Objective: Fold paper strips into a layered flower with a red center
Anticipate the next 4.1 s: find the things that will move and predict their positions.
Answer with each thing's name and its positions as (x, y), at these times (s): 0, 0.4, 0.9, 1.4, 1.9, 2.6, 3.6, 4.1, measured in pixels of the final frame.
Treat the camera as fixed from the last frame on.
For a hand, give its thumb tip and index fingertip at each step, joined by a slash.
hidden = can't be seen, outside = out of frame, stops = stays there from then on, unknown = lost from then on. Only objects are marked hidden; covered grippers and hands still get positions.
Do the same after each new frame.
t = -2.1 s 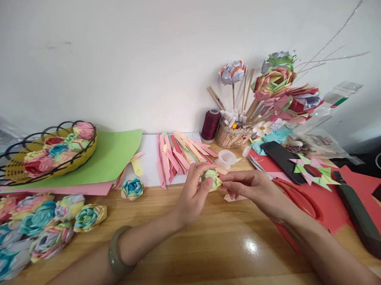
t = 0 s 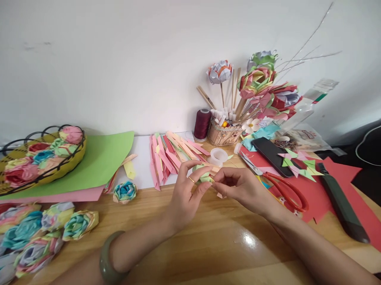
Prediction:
small green and pink paper flower bud: (204, 175) (208, 179) (204, 178) (208, 182) (206, 178) (207, 178) (204, 173) (206, 175)
left hand: (207, 182)/(214, 169) (212, 189)/(220, 170) (208, 184)/(215, 170) (212, 188)/(217, 173) (207, 182)/(214, 167) (207, 182)/(212, 171) (207, 182)/(206, 172) (209, 184)/(206, 174)

